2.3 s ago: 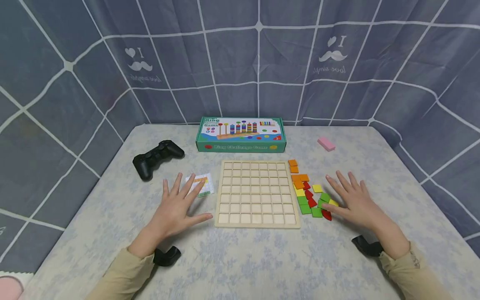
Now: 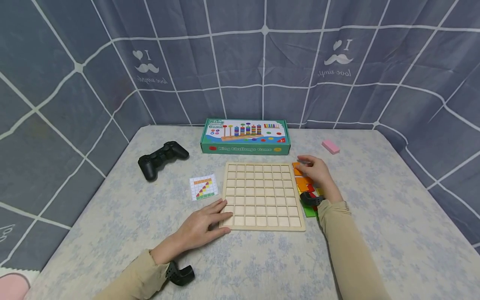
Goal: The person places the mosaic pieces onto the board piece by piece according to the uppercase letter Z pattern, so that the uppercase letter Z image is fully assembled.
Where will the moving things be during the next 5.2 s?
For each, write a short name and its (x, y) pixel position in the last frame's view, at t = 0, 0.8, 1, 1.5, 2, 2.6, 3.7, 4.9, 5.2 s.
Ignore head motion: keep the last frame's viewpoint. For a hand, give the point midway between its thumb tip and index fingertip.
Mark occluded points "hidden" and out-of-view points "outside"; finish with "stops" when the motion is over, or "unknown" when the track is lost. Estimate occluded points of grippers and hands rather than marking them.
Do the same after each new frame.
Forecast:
orange square tile: (296, 166) (297, 165) (285, 162) (245, 169) (241, 175) stops
right hand: (296, 162) (293, 164) (281, 160) (243, 164) (238, 172) (264, 160) (294, 166) (294, 172) (294, 173)

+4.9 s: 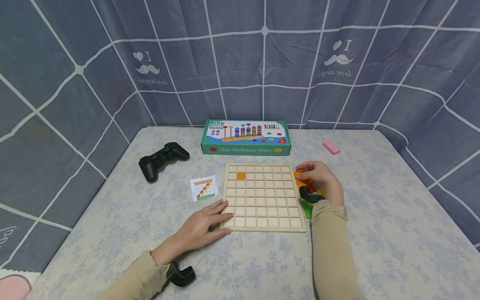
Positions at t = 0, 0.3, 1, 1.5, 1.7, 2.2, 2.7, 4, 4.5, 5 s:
orange square tile: (299, 175) (299, 175) (267, 166) (251, 175) stops
right hand: (295, 173) (295, 173) (265, 162) (247, 171) (250, 172) (264, 165) (281, 166) (301, 171) (303, 174) (306, 178)

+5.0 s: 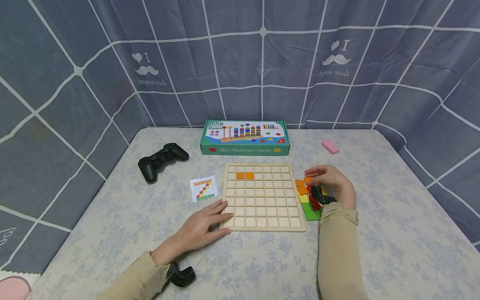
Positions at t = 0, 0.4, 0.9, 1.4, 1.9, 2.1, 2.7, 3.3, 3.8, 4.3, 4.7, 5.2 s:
orange square tile: (308, 180) (309, 179) (274, 166) (259, 175) stops
orange square tile: (300, 182) (300, 182) (300, 182) (300, 182) (300, 182) (300, 182) (300, 182) (300, 182) (300, 182) (299, 182) (300, 181) (274, 171)
right hand: (305, 178) (304, 178) (274, 163) (257, 171) (266, 167) (274, 166) (290, 171) (295, 174) (296, 178) (295, 180) (295, 180) (272, 168)

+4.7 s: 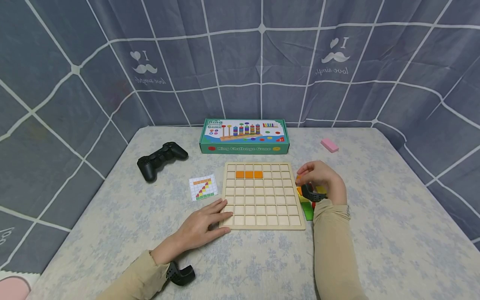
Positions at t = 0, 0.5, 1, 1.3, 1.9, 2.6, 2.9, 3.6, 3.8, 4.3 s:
orange square tile: (299, 179) (273, 170) (267, 175) stops
orange square tile: (299, 189) (299, 189) (299, 189) (299, 189) (299, 189) (299, 189) (300, 191) (299, 177) (289, 169) (277, 174)
right hand: (294, 178) (272, 167) (265, 172) (273, 168) (288, 175) (296, 185) (297, 188) (295, 178) (286, 170) (274, 170)

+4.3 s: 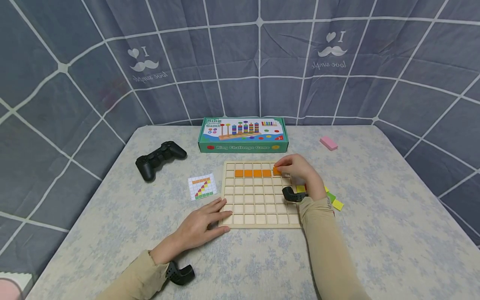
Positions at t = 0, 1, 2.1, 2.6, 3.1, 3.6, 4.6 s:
yellow square tile: (301, 189) (301, 189) (301, 189) (301, 189) (302, 189) (283, 178) (278, 181)
right hand: (274, 168) (287, 156) (299, 181) (298, 189) (298, 189) (283, 177) (282, 179)

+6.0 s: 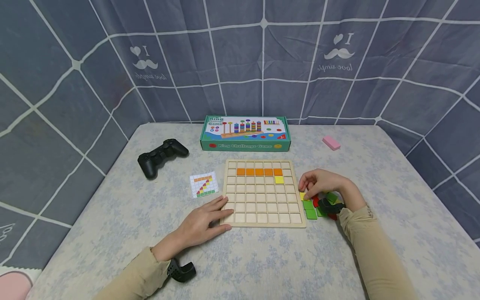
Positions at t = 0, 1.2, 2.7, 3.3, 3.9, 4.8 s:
yellow square tile: (304, 196) (295, 187) (270, 188) stops
right hand: (301, 195) (294, 185) (295, 178) (317, 178) (323, 185) (323, 186)

